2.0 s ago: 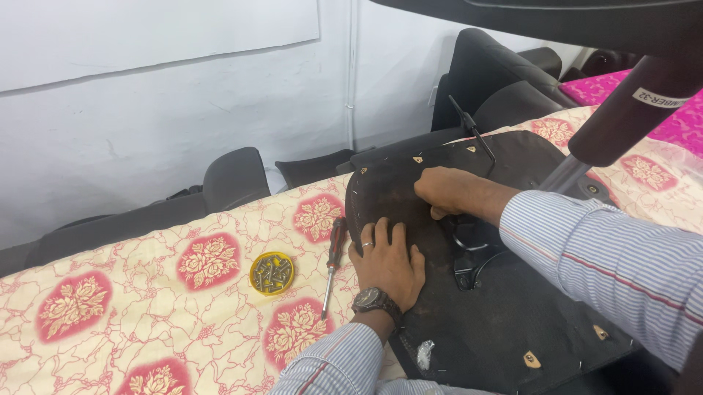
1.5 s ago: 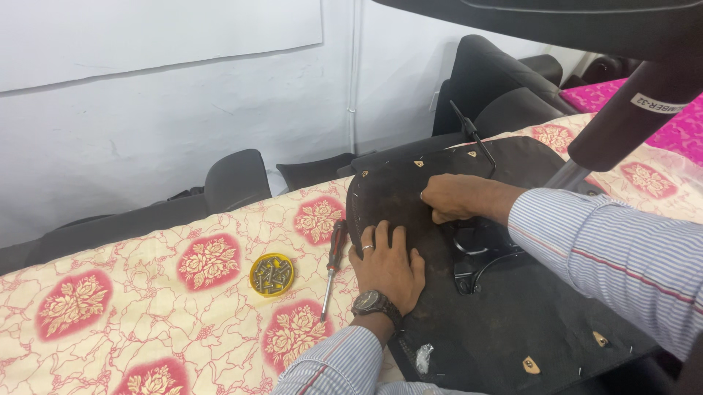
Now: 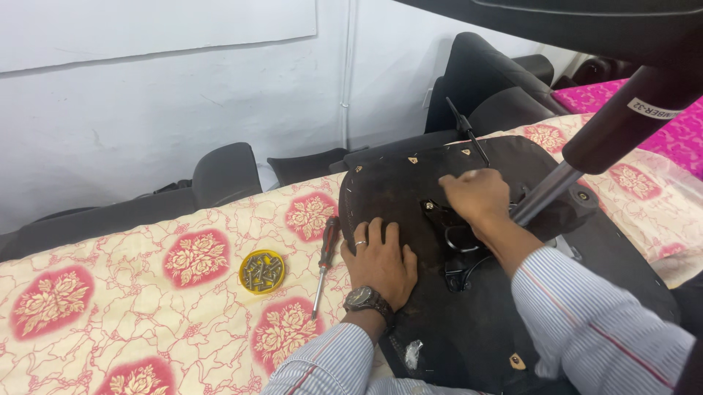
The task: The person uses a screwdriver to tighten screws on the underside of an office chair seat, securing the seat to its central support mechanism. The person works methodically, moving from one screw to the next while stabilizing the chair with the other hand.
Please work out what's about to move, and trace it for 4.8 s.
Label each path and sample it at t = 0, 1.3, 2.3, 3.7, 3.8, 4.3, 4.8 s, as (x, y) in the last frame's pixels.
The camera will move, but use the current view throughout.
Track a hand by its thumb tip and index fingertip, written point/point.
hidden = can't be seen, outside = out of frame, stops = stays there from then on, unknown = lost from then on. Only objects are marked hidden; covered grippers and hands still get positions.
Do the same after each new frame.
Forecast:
red-handled screwdriver: (324, 266) (324, 266) (425, 149) (466, 149) (468, 149) (490, 143) (496, 145)
left hand: (407, 249)/(393, 226) (417, 217)/(410, 201) (419, 146)/(398, 111) (459, 159)/(449, 130) (462, 160)/(453, 126) (481, 146)/(502, 101) (502, 146)/(506, 119)
right hand: (444, 180)/(453, 190) (544, 116)/(560, 136) (551, 132)/(575, 147) (552, 130)/(569, 147) stops

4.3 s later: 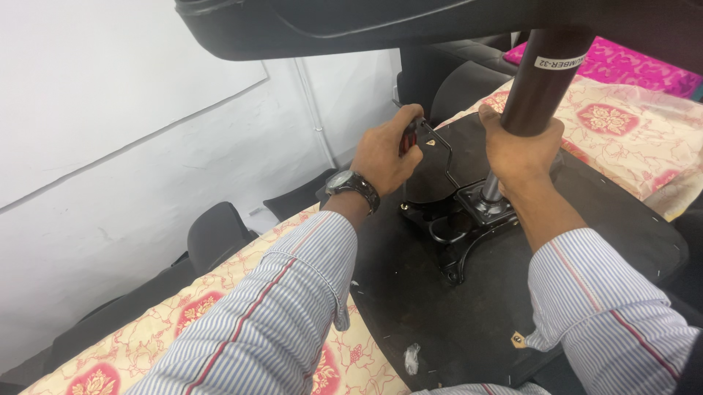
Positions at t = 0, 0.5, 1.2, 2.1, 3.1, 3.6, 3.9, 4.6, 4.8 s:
red-handled screwdriver: (408, 154) (412, 155) (417, 157) (418, 156) (433, 159) (423, 164) (418, 166) (428, 164) (419, 164)
left hand: (419, 148)/(422, 102) (436, 144)/(432, 117) (443, 152)/(444, 124) (434, 140)/(439, 119) (453, 154)/(444, 132) (432, 156)/(448, 120) (433, 162)/(430, 137) (447, 157)/(445, 142) (444, 159)/(418, 153)
right hand: (482, 111)/(501, 123) (483, 112)/(500, 123) (488, 112)/(505, 123) (488, 112)/(504, 124) (492, 106)/(505, 121) (491, 108)/(513, 121) (489, 114)/(504, 131) (487, 114)/(500, 127) (491, 106)/(518, 116)

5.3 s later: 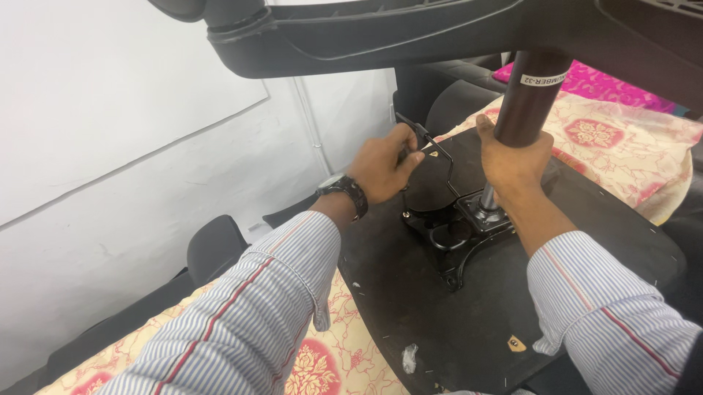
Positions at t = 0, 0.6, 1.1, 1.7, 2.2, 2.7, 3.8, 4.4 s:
red-handled screwdriver: (405, 167) (318, 289) (341, 290) (320, 278) stops
black office chair: (485, 212) (485, 212) (485, 212) (472, 215) (475, 203) (476, 211) (473, 211) (458, 203)
left hand: (418, 152)/(407, 144) (312, 252)/(287, 249) (314, 251)/(298, 252) (355, 257)/(312, 240) (383, 272)/(321, 256) (379, 273)/(330, 273) (368, 284)/(344, 287) (375, 295)/(332, 289)
right hand: (478, 120)/(494, 130) (465, 134)/(480, 147) (406, 253)/(419, 249) (456, 150)/(490, 150) (449, 107)/(460, 120) (470, 110)/(480, 127) (665, 240)/(640, 274) (629, 225)/(630, 248)

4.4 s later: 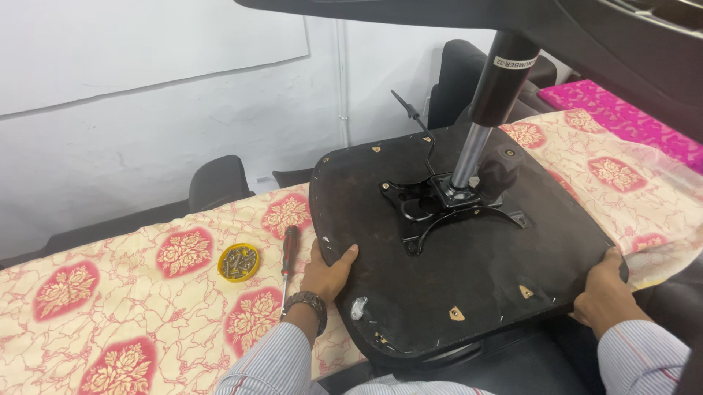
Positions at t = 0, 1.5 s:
black office chair: (456, 192) (500, 196)
left hand: (356, 250)/(320, 239) (420, 280)/(410, 303)
right hand: (611, 249)/(610, 275) (464, 272)/(486, 285)

